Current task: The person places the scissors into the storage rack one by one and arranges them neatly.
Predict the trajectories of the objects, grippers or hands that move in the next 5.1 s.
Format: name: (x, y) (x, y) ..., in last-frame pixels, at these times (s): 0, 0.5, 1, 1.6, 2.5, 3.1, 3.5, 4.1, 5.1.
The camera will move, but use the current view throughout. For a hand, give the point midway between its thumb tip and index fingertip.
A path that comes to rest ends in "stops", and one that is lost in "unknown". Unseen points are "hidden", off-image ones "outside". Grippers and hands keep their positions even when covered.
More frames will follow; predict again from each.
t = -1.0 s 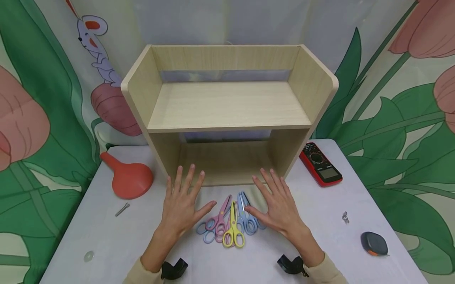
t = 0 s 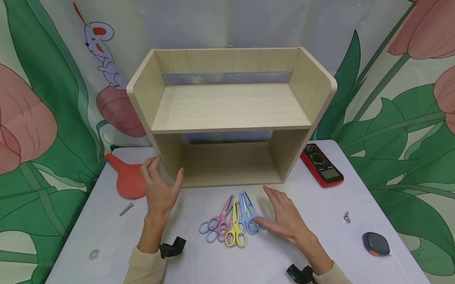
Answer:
light blue scissors: (253, 213) (253, 213) (255, 213) (239, 186) (180, 120) (168, 116) stops
right hand: (261, 204) (257, 218) (258, 224) (242, 199) (183, 129) (169, 122) (168, 119) (179, 138) (235, 221)

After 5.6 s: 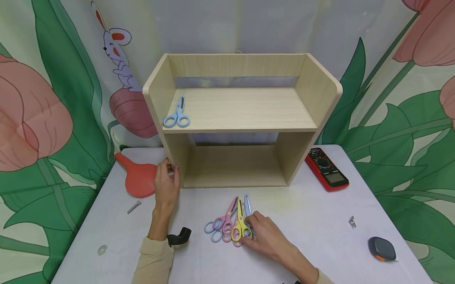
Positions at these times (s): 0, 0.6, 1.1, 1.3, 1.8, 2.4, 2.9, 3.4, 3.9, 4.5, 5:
yellow scissors: (240, 223) (240, 219) (229, 194) (222, 174) (211, 121) (202, 114) stops
right hand: (245, 234) (249, 229) (238, 203) (232, 185) (222, 132) (211, 122) (207, 123) (214, 128) (230, 179) (242, 214) (249, 224)

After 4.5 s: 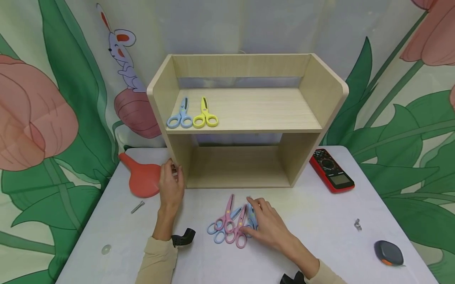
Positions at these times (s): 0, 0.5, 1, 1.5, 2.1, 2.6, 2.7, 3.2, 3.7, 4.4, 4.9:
light blue scissors: (252, 219) (253, 218) (257, 216) (254, 202) (242, 158) (234, 116) (231, 113) stops
right hand: (246, 215) (253, 225) (260, 225) (258, 212) (244, 169) (234, 127) (232, 124) (229, 122) (230, 122) (243, 169) (241, 210)

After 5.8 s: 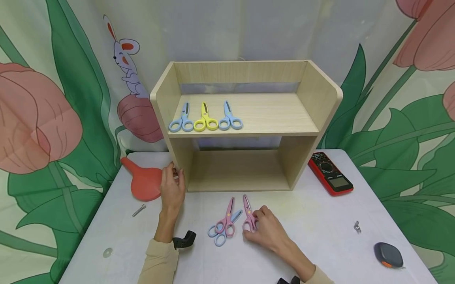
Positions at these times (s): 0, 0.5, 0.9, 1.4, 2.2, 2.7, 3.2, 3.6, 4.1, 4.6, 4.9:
pink scissors: (250, 217) (247, 202) (248, 177) (257, 125) (253, 116) stops
pink scissors: (227, 220) (227, 220) (227, 220) (227, 220) (227, 220) (227, 220) (227, 220) (227, 220) (227, 220) (232, 214) (235, 214)
right hand: (252, 226) (249, 213) (250, 189) (258, 135) (253, 123) (259, 122) (249, 165) (236, 194) (230, 220) (238, 224) (243, 224)

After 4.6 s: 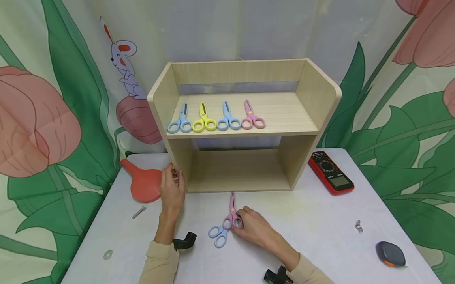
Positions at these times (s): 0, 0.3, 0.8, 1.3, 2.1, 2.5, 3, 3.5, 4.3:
pink scissors: (232, 215) (235, 215) (236, 202) (250, 157) (277, 115) stops
right hand: (238, 224) (243, 224) (244, 211) (259, 169) (286, 124) (286, 123) (286, 125) (268, 161) (216, 234)

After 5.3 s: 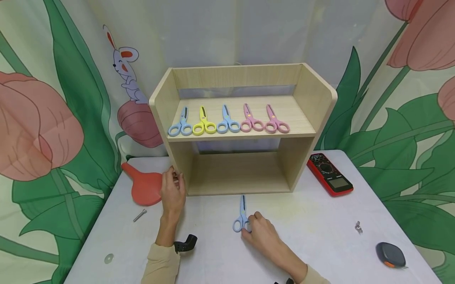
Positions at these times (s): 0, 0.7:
light blue scissors: (243, 217) (254, 183)
right hand: (250, 227) (262, 198)

